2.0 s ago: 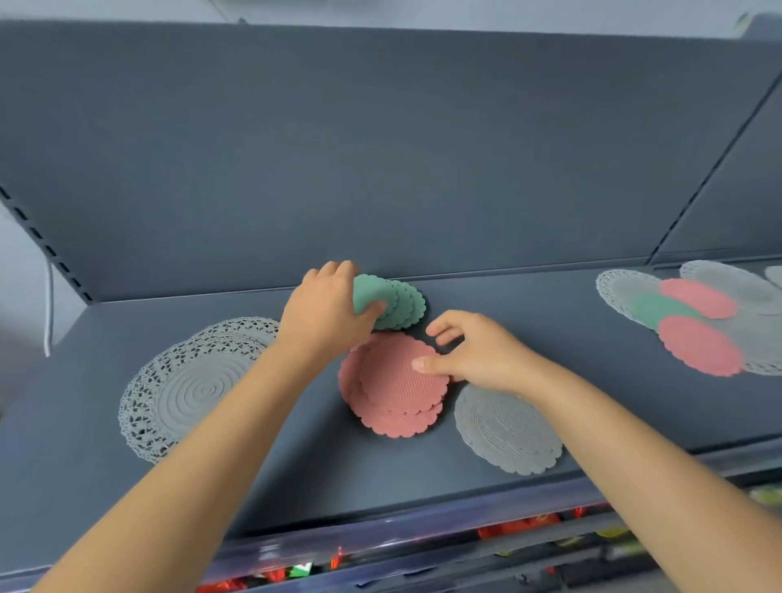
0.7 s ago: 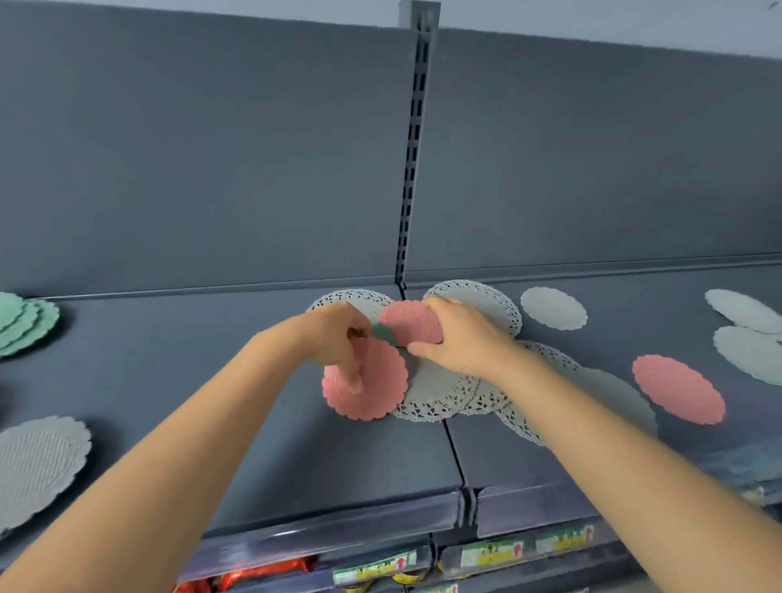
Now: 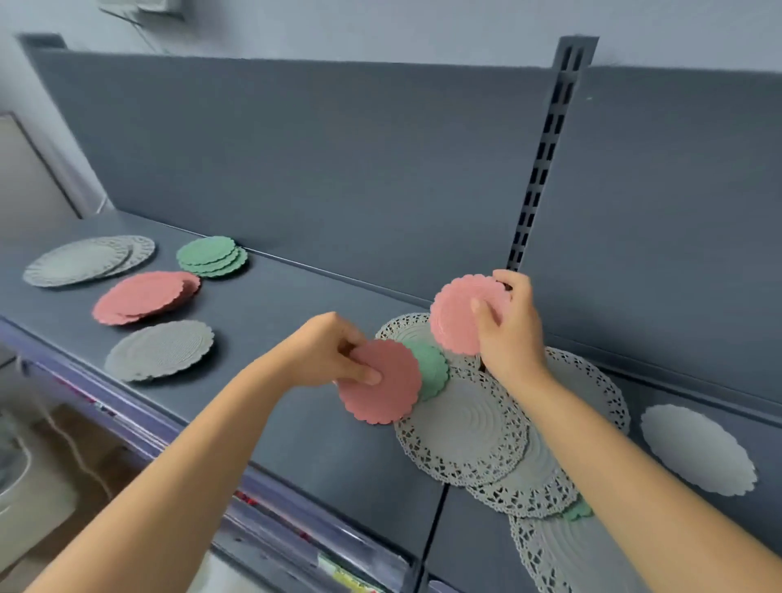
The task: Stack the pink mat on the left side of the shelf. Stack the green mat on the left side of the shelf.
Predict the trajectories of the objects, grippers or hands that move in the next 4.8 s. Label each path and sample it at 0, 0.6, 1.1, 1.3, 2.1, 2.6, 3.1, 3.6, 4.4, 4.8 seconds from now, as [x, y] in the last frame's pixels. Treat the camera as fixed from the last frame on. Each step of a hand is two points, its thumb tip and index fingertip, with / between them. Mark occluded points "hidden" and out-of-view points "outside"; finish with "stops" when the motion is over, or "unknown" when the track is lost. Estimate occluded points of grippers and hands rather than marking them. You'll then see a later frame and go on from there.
pink scalloped mat: [380, 381] [22, 345] [96, 289] [106, 290] hidden hidden hidden hidden hidden hidden
pink scalloped mat: [469, 314] [136, 361] [146, 282] [154, 272] [155, 289] stops
green scalloped mat: [424, 369] [424, 369] [424, 369] [424, 369] [424, 369] [426, 378] [428, 381] [491, 386] [155, 321] [134, 234]
green scalloped mat: [578, 509] [578, 509] [578, 509] [578, 509] [578, 509] [578, 509] [578, 509] [603, 456] [263, 345] [183, 275]
left hand: [379, 384]/[339, 367] [20, 333]/[16, 317] [103, 278]/[115, 257] [122, 292]/[140, 269] [210, 275]/[248, 245] [396, 384]/[424, 341] [448, 382]/[444, 358] [532, 361]/[520, 362] [128, 318]/[137, 299] [115, 232]/[122, 217]
right hand: [478, 297]/[492, 272] [157, 319]/[165, 318] [179, 280]/[179, 255] [174, 274]/[183, 253] [225, 299]/[260, 285] [398, 415]/[436, 391] [591, 466]/[611, 490] [624, 442]/[619, 427] [282, 331]/[279, 301] [193, 274]/[200, 265]

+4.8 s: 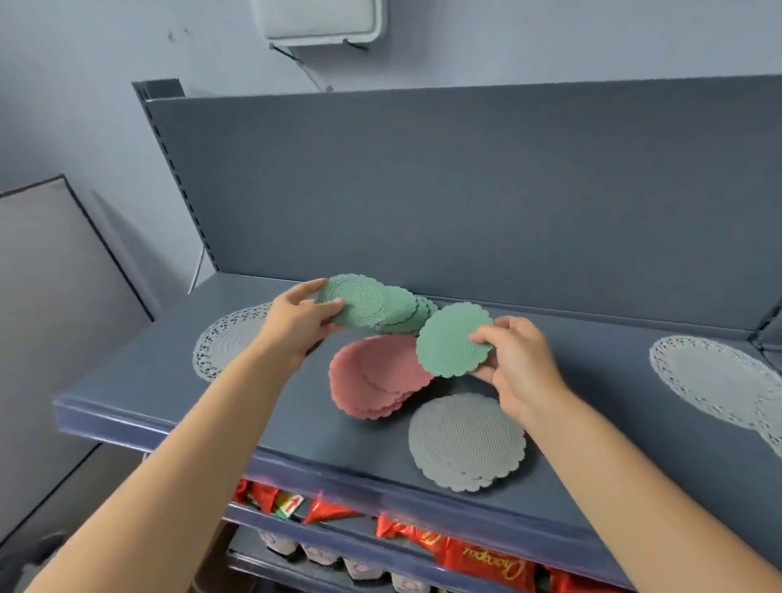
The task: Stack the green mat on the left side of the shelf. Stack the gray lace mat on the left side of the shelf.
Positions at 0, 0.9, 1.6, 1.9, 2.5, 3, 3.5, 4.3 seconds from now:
green scalloped mat: [353, 300] [389, 307] stops
green scalloped mat: [455, 340] [426, 317] stops
gray lace mat: outside outside outside outside outside outside [386, 556] [239, 356]
left hand: [343, 302]/[331, 282] [431, 275]/[439, 256] outside outside outside outside outside/[267, 557] [222, 368]/[201, 348]
right hand: [472, 337]/[485, 325] [451, 304]/[466, 277] outside outside outside outside [454, 499]/[422, 452] [263, 360]/[276, 343]

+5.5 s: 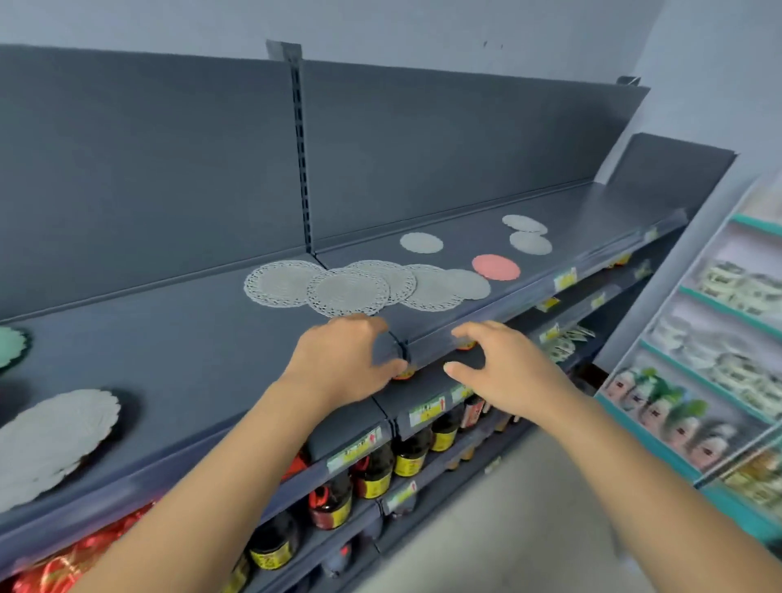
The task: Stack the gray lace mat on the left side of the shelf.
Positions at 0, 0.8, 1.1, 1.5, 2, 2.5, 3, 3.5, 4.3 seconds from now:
gray lace mat: [429, 287] [422, 295] [420, 222] [349, 199] outside outside outside outside outside
left hand: [409, 356]/[389, 326] [438, 281]/[421, 265] [416, 206]/[408, 212] [340, 201]/[339, 195] outside outside outside [25, 353]/outside [366, 306]/[330, 278]
right hand: [443, 357]/[448, 322] [432, 274]/[428, 260] [424, 213]/[423, 210] [379, 189]/[371, 177] [41, 412]/outside outside outside [89, 374]/[117, 334] [392, 294]/[388, 272]

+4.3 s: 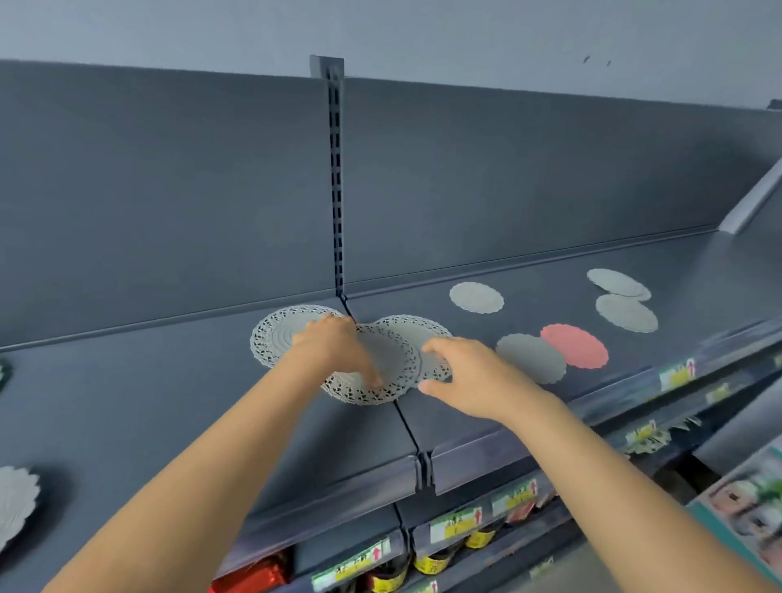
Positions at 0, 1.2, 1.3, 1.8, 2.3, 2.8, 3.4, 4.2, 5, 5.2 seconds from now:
gray lace mat: [370, 363] [197, 347] [102, 418] outside outside outside stops
gray lace mat: [297, 336] [297, 336] [297, 336] [297, 336] [297, 336] [297, 336] [297, 336] [313, 333] [148, 374] outside
left hand: [384, 386]/[350, 338] [153, 338]/[119, 332] [46, 401]/outside unknown
right hand: [418, 381]/[419, 345] [239, 336]/[231, 302] [152, 389]/[144, 339] outside outside outside [234, 524]/[269, 435] [332, 327]/[345, 296] [192, 337]/[171, 305] outside

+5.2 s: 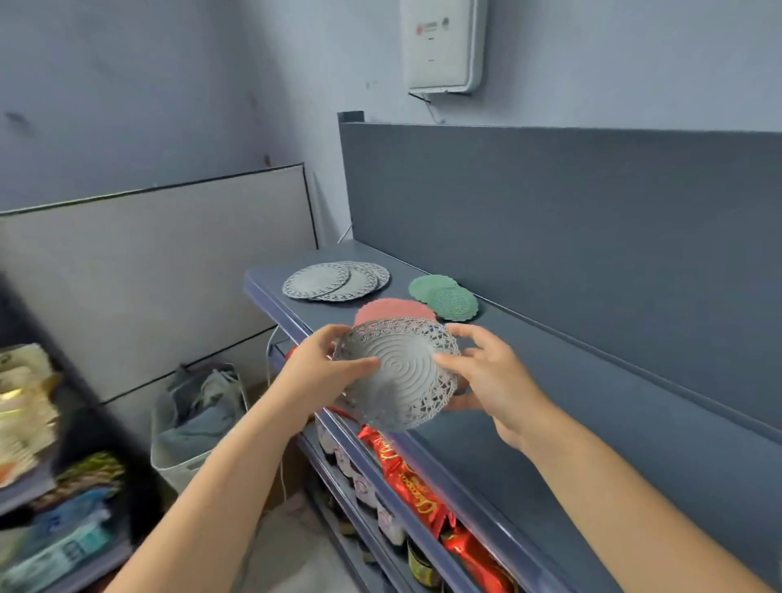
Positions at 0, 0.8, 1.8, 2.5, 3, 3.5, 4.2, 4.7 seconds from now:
gray lace mat: [397, 372] [328, 293] hidden hidden hidden [328, 286] [328, 286] hidden
gray lace mat: outside outside outside outside outside [602, 491] [286, 335] [319, 285]
left hand: [381, 356]/[359, 322] [304, 272]/[298, 258] [476, 415]/[499, 383] outside outside [637, 481]/[579, 444] [261, 315]/[251, 300] [302, 251]/[292, 238]
right hand: [435, 356]/[438, 330] [332, 267]/[350, 256] [489, 453]/[556, 445] outside outside [716, 502]/[694, 470] [309, 310]/[315, 299] [337, 248]/[343, 242]

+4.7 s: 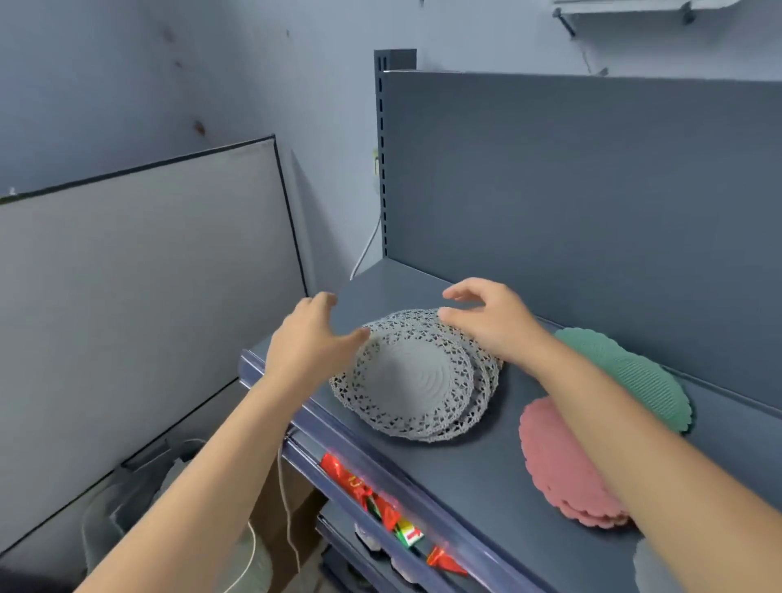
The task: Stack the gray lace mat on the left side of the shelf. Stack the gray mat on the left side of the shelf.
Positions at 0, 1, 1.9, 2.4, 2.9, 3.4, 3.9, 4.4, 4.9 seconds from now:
left hand: [370, 322]/[335, 290] outside unknown

